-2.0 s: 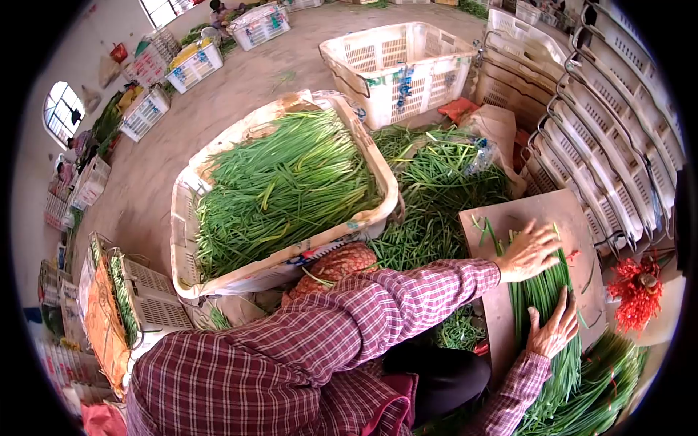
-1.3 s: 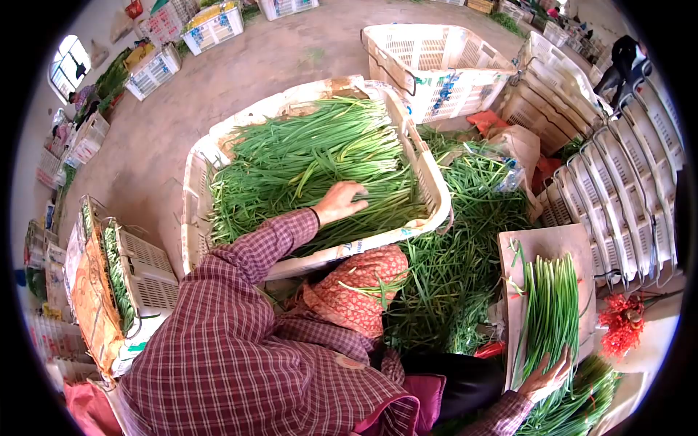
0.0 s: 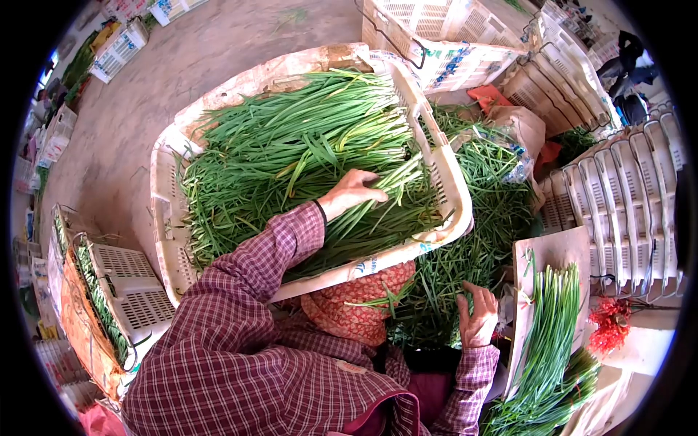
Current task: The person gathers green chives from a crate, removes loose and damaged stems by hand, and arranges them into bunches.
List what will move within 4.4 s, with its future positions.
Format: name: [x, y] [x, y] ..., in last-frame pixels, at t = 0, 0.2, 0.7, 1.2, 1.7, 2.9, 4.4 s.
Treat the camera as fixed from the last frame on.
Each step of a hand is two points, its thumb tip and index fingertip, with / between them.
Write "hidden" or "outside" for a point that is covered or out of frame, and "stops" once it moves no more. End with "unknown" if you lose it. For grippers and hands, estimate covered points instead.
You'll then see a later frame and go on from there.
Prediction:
bunch of green chives with pale ends: [365, 203] [362, 198] [356, 230] [362, 249] [348, 246] [354, 232] [346, 165]
left hand: [392, 200]/[381, 184] [381, 188]/[379, 181] [382, 225]/[390, 193] [380, 173]/[383, 166] [357, 109]/[356, 96] [378, 106]/[376, 91] [361, 92]/[357, 75]
right hand: [463, 298]/[468, 284] [464, 265]/[469, 252] [426, 173]/[415, 173] [473, 216]/[459, 211] [459, 201]/[445, 196] [433, 179]/[423, 177] [394, 109]/[386, 105]

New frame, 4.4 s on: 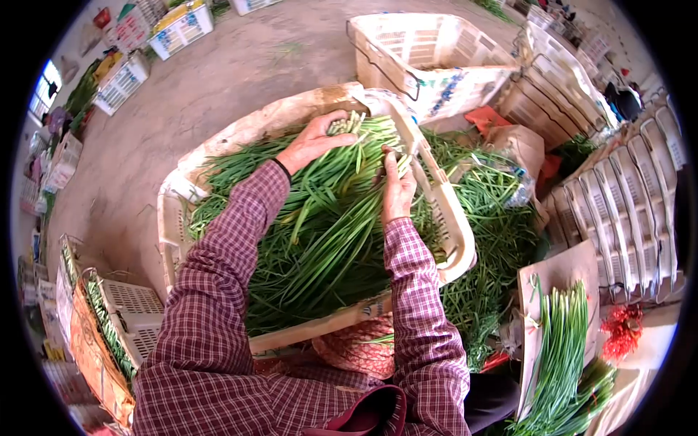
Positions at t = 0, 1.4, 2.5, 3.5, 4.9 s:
bunch of green chives with pale ends: [347, 213] [495, 255] [462, 398] [430, 389] [425, 382]
left hand: [357, 139]/[353, 120] [334, 118]/[336, 118] [436, 425]/[449, 410] [407, 416]/[418, 399] [391, 413]/[399, 402]
right hand: [391, 154]/[383, 149] [628, 258]/[627, 243] [541, 400]/[557, 395] [516, 372]/[529, 363] [518, 393]/[540, 360]

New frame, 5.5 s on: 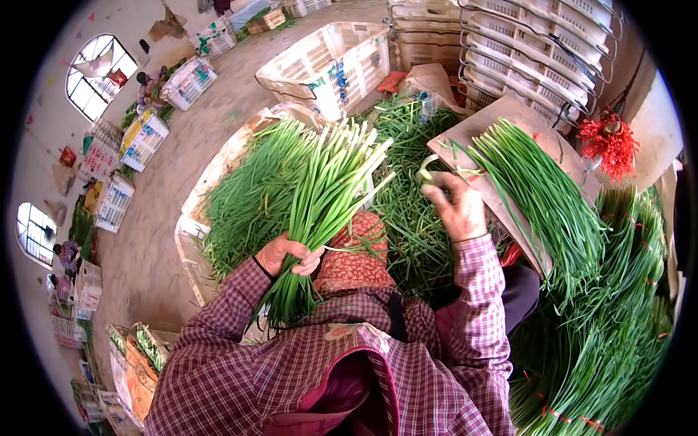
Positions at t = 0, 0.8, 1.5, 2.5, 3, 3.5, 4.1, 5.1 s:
bunch of green chives with pale ends: [318, 213] [323, 218] [327, 221] [324, 221] [338, 229] [325, 221] [334, 224] [331, 210]
left hand: [307, 252]/[317, 251] [300, 270]/[325, 257] [305, 273]/[331, 261] [318, 255]/[330, 247] [332, 265]/[346, 232] [328, 258]/[335, 238] [340, 259]/[346, 220] [320, 232]/[321, 193]
right hand: [427, 188]/[432, 179] [448, 177]/[450, 167] [461, 172]/[465, 171] [437, 201]/[446, 189] [401, 180]/[405, 179] [445, 187]/[456, 179] [395, 182]/[396, 177] [380, 210]/[374, 195]

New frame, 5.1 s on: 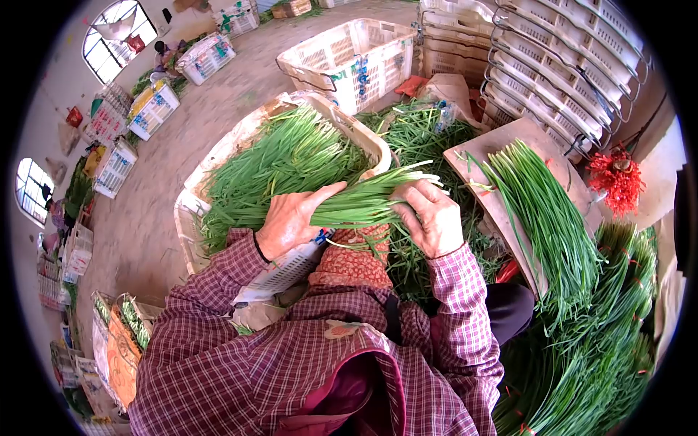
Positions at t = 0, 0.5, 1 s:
bunch of green chives with pale ends: [349, 205] [337, 186] [367, 187]
left hand: [333, 225]/[339, 186] [306, 211]/[320, 170] [311, 206]/[343, 167]
right hand: [399, 211]/[395, 196] [521, 199]/[516, 196] [455, 204]/[461, 199]

